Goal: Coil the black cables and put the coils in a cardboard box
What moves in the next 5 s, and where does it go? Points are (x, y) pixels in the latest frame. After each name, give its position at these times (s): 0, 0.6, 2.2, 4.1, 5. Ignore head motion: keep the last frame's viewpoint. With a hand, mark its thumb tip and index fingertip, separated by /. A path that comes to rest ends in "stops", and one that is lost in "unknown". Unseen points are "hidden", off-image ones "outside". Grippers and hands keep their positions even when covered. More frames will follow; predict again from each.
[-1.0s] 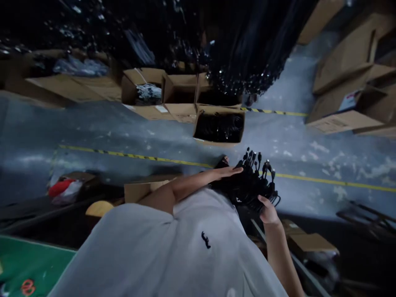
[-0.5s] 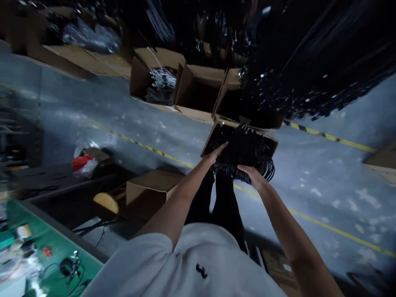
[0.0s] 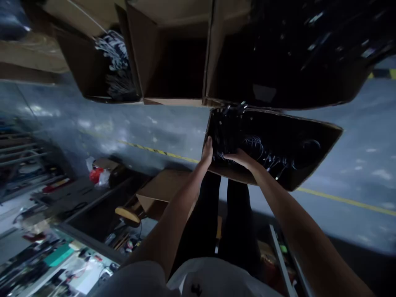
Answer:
coiled black cable: hidden hidden hidden outside (156, 292)
left hand: (212, 140)/(210, 135) (233, 151)/(234, 140) (241, 255)/(241, 247) outside outside
right hand: (223, 156)/(224, 153) (218, 161)/(219, 157) (232, 280)/(229, 272) outside outside

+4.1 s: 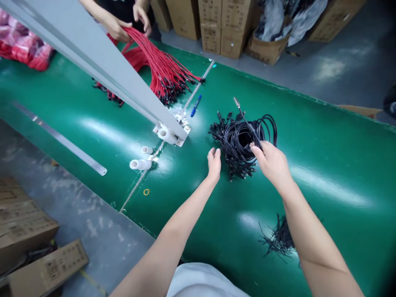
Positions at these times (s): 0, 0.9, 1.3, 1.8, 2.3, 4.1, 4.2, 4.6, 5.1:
bundle of coiled black cables: (235, 144) (237, 142) (239, 143) (261, 177) (236, 222) outside outside outside outside
coiled black cable: (260, 132) outside (383, 296) (383, 296) (383, 296) hidden hidden hidden hidden
left hand: (218, 150)/(215, 146) (212, 146)/(224, 152) (215, 144)/(229, 149) (244, 173)/(246, 174) (223, 238)/(225, 219) unknown
right hand: (253, 147)/(251, 151) (358, 262)/(369, 268) (218, 145)/(226, 145) (268, 185)/(259, 170) (250, 243)/(241, 220) outside outside outside outside

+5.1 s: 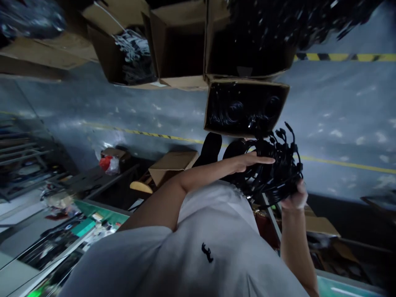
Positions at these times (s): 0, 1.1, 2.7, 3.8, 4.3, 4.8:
bundle of coiled black cables: (271, 169) (280, 147) (237, 114) (235, 115) (235, 114) hidden
left hand: (274, 163)/(271, 161) (276, 153)/(273, 154) (229, 119)/(230, 120) (230, 129)/(231, 121) (221, 186)/(221, 186) (200, 208)/(198, 207)
right hand: (299, 177)/(290, 169) (286, 174)/(287, 166) (236, 131)/(236, 132) (250, 135)/(256, 132) (260, 164)/(262, 162) unknown

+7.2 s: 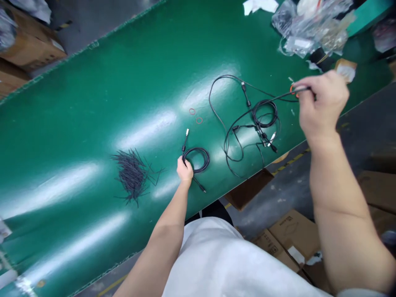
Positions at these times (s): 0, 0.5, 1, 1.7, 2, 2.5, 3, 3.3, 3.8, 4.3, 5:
coiled black cable: (197, 160) (196, 158) (196, 175) (200, 180) (237, 134) (205, 156) (136, 254) (96, 265) (107, 239) (105, 238) (104, 242)
coiled black cable: (265, 114) (265, 114) (263, 114) (273, 106) (244, 132) (210, 152) (146, 231) (105, 249) (110, 230) (109, 229) (107, 235)
long black cable: (238, 128) (233, 139) (236, 143) (236, 143) (236, 143) (239, 136) (234, 130) (232, 142) stops
left hand: (185, 160)/(183, 155) (186, 157)/(184, 152) (184, 164)/(187, 164) (197, 162)/(202, 154) (251, 131)/(253, 124) (229, 154)/(227, 145) (122, 251)/(131, 246) (82, 257)/(86, 267) (96, 240)/(103, 238) (109, 231)/(103, 227) (117, 244)/(121, 236)
right hand: (289, 90)/(284, 90) (261, 153)/(253, 157) (251, 114)/(259, 111) (280, 98)/(276, 106) (248, 134)/(243, 125) (241, 143)/(238, 139) (231, 135)/(229, 121) (224, 147)/(226, 134) (239, 179)/(240, 171) (218, 211)/(220, 207) (222, 222)/(223, 219)

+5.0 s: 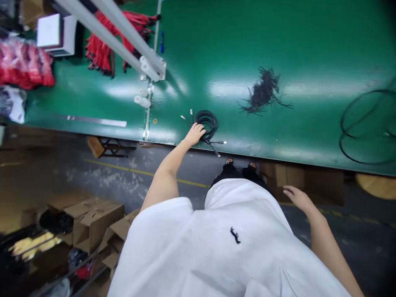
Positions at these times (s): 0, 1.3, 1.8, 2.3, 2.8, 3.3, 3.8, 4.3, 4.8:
long black cable: (370, 128) (353, 116) (345, 118) (318, 126) (313, 137) (304, 130) (269, 154) (254, 133) (253, 166)
left hand: (200, 137)/(205, 134) (346, 171)/(331, 169) (248, 147)/(268, 150) (307, 178)/(307, 188) (273, 150)/(280, 149) (258, 156)/(267, 158) (322, 199)/(312, 206) (256, 167)/(250, 144) (305, 194)/(301, 209)
right hand: (283, 189)/(282, 188) (365, 161)/(369, 140) (364, 131)/(358, 130) (363, 134)/(348, 137) (336, 167)/(325, 162) (343, 147)/(332, 148) (331, 167)/(321, 169) (328, 164)/(326, 164) (321, 154)/(312, 154)

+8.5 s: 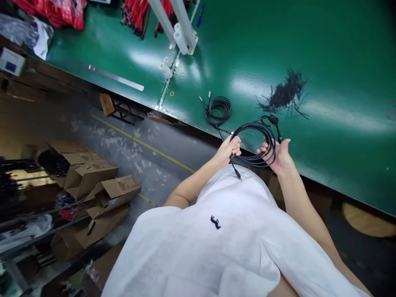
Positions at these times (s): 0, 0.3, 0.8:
long black cable: (254, 144) (231, 113) (223, 118)
left hand: (242, 135)/(239, 142) (219, 114)/(219, 115) (218, 122)/(215, 120)
right hand: (275, 136)/(264, 139) (236, 108)/(239, 109) (229, 117)/(232, 118)

